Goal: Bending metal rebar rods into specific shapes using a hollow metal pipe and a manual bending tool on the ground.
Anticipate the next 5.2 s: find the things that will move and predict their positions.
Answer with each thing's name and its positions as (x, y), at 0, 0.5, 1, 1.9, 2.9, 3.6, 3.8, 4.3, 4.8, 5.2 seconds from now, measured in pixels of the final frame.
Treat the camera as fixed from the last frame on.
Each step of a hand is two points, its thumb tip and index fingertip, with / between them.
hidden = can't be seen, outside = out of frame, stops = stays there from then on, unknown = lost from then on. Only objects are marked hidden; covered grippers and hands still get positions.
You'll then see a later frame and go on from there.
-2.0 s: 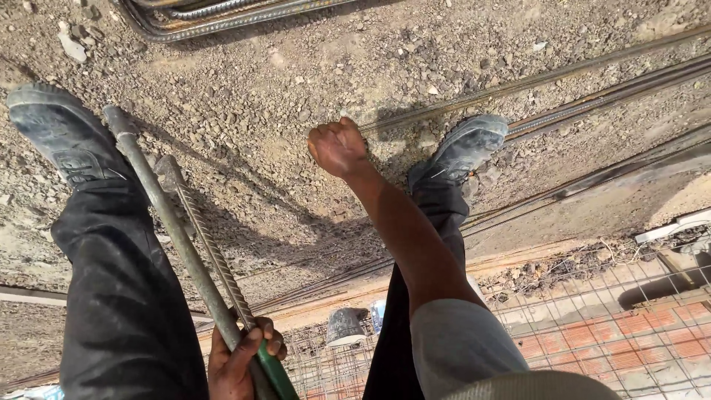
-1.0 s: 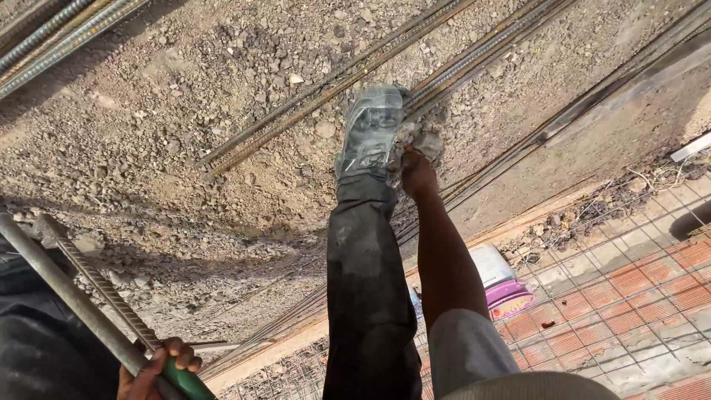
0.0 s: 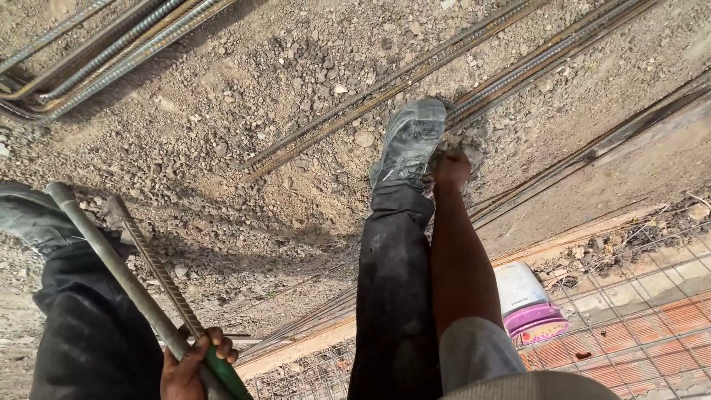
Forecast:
hollow metal pipe: (139, 291) (133, 293) (138, 293) (141, 297) (145, 300) (126, 311) (124, 312) (129, 312) (130, 311) (125, 316)
green-handled rebar bending tool: (178, 300) (174, 298) (182, 300) (185, 303) (189, 303) (173, 316) (170, 317) (175, 317) (175, 316) (173, 322)
long grey rebar rod: (383, 82) (383, 82) (383, 82) (394, 67) (383, 68) (350, 65) stops
left hand: (208, 340)/(195, 341) (207, 343)/(187, 335) (210, 338)/(197, 335) (214, 343)/(197, 333) (217, 343)/(200, 331) (201, 358)/(184, 350) (199, 360)/(181, 349) (202, 357)/(186, 348) (201, 357)/(184, 346) (198, 359)/(183, 353)
right hand: (441, 154)/(440, 150) (435, 157)/(435, 154) (447, 152)/(441, 158) (399, 73)/(424, 51) (413, 64)/(421, 52) (376, 106)/(363, 101) (377, 109)/(365, 93) (376, 114)/(369, 108) (381, 131)/(375, 125) (380, 108)/(371, 108)

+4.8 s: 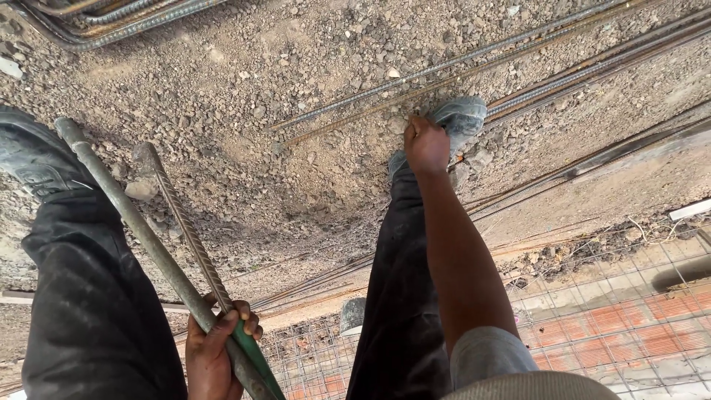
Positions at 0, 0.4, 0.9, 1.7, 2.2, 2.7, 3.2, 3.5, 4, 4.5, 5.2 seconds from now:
hollow metal pipe: (167, 264) (164, 269) (151, 274) (149, 286) (190, 341) outside outside outside outside (107, 388) (79, 384)
green-handled rebar bending tool: (211, 274) (211, 280) (197, 284) (194, 294) (221, 342) (412, 248) (411, 228) (427, 194) (442, 172) (437, 186) (458, 213)
long grey rebar rod: (455, 60) (455, 60) (455, 60) (455, 60) (455, 60) (455, 60) (455, 60) (455, 60) (633, 19) (697, 20) (640, 53)
left hand: (236, 317)/(218, 304) (235, 318)/(219, 311) (223, 325)/(207, 306) (218, 332)/(199, 316) outside/(237, 362) outside outside outside outside outside/(101, 383) outside/(68, 396)
right hand: (416, 123)/(408, 117) (420, 101)/(411, 100) (414, 106)/(406, 109) (318, 197)/(323, 203) (221, 356)/(224, 359) (396, 284)/(399, 250) (396, 241)/(397, 243) (442, 202)/(439, 201) (467, 182)/(441, 179) (441, 202)/(446, 185) (466, 243)/(465, 210)

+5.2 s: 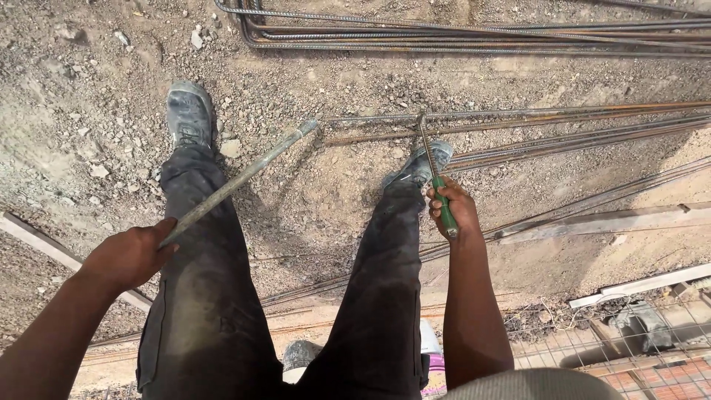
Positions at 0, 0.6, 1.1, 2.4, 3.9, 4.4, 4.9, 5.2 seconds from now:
hollow metal pipe: (189, 220) (180, 202) (168, 140) (290, 124) (280, 121) (291, 127) stops
green-handled rebar bending tool: (435, 176) (439, 182) (442, 190) (433, 177) (412, 171) (413, 175) (416, 172) (418, 169)
long grey rebar rod: (513, 112) (527, 114) (546, 113) (557, 100) (544, 96) (537, 98) (552, 96) (549, 93)
left hand: (174, 249)/(173, 229) (166, 223)/(168, 197) (156, 155)/(163, 149) (272, 125)/(267, 130) (265, 124)/(261, 128) (276, 127)/(272, 127) stops
right hand: (438, 190)/(439, 177) (442, 197)/(443, 182) (444, 209)/(442, 198) (435, 195)/(436, 181) (407, 191)/(414, 184) (408, 195)/(412, 190) (409, 193)/(412, 186) (415, 193)/(418, 185)

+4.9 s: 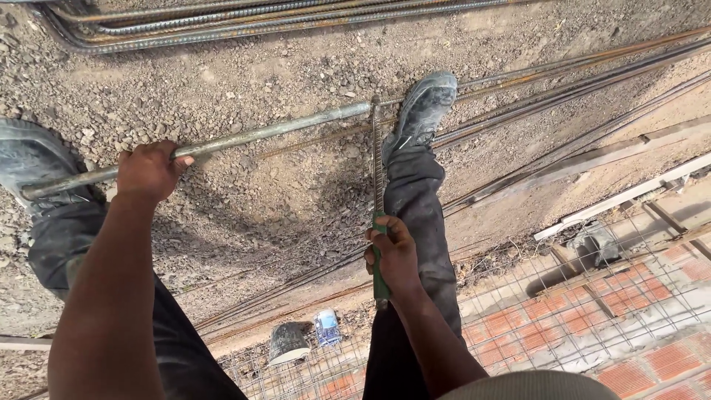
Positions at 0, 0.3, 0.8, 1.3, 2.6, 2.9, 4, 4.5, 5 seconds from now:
hollow metal pipe: (200, 149) (197, 149) (196, 149) (197, 151) (207, 161) (289, 262) (442, 249) (532, 241) (547, 311)
green-handled rebar bending tool: (379, 202) (382, 199) (383, 199) (386, 200) (376, 198) (378, 208) (387, 194) (399, 198) (391, 203)
long grey rebar rod: (539, 68) (534, 64) (534, 64) (533, 63) (564, 59) (635, 71) (602, 13) outside outside
left hand: (180, 163)/(178, 157) (181, 163)/(180, 158) (181, 164)/(179, 159) (181, 164)/(181, 158) (109, 204)/(89, 206) (257, 379)/(222, 360) unknown
right hand: (375, 233)/(377, 223) (382, 232)/(384, 222) (385, 230)/(388, 222) (389, 228)/(394, 220) (362, 248)/(375, 254) (363, 253)/(358, 247) (379, 242)/(399, 248) (377, 244)/(377, 241) (375, 227)/(378, 232)

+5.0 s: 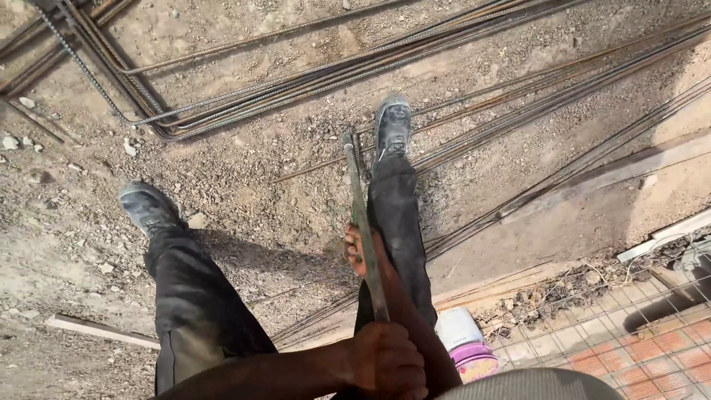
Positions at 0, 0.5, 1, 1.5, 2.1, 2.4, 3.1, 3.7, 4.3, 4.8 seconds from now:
hollow metal pipe: (366, 239) (401, 233) (398, 250) (388, 266) (403, 248) (423, 239) (400, 280) (421, 257) (394, 314) (345, 394)
green-handled rebar bending tool: (357, 209) (355, 203) (350, 210) (367, 218) (353, 210) (354, 214) (365, 214) (355, 221) (362, 217) (386, 191)
long grey rebar rod: (522, 78) (613, 62) outside hidden (646, 168) (647, 98) hidden (696, 189) hidden outside
left hand: (431, 384)/(411, 383) (491, 373)/(462, 375) (493, 383)/(466, 389) (458, 367)/(434, 368) (486, 382)/(458, 387) (531, 365)/(510, 364) (477, 390)/(450, 392) (528, 373)/(495, 378) outside unknown
right hand: (346, 227)/(349, 230) (337, 228)/(334, 226) (333, 231)/(331, 233) (354, 229)/(353, 225) (337, 238)/(336, 237) (336, 239)/(335, 236) (354, 236)/(351, 231) (338, 240)/(334, 241) (353, 228)/(355, 229) (388, 217)/(391, 217)

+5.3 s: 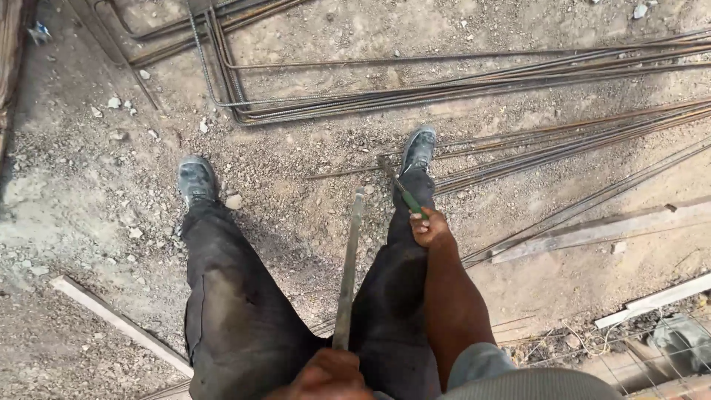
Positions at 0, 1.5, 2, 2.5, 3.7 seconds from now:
hollow metal pipe: (348, 278) (227, 164) (225, 177) (223, 189) hidden
green-handled rebar bending tool: (405, 194) (226, 200) (219, 210) (212, 218) (286, 192)
long grey rebar rod: (544, 128) (449, 96) (478, 104) (243, 84) (404, 150)
left hand: (370, 395)/outside (277, 250)/(255, 224) unknown
right hand: (421, 206)/(412, 210) (390, 125)/(384, 134) (423, 111)/(414, 118) (170, 77)/(186, 100) (416, 158)/(420, 156)

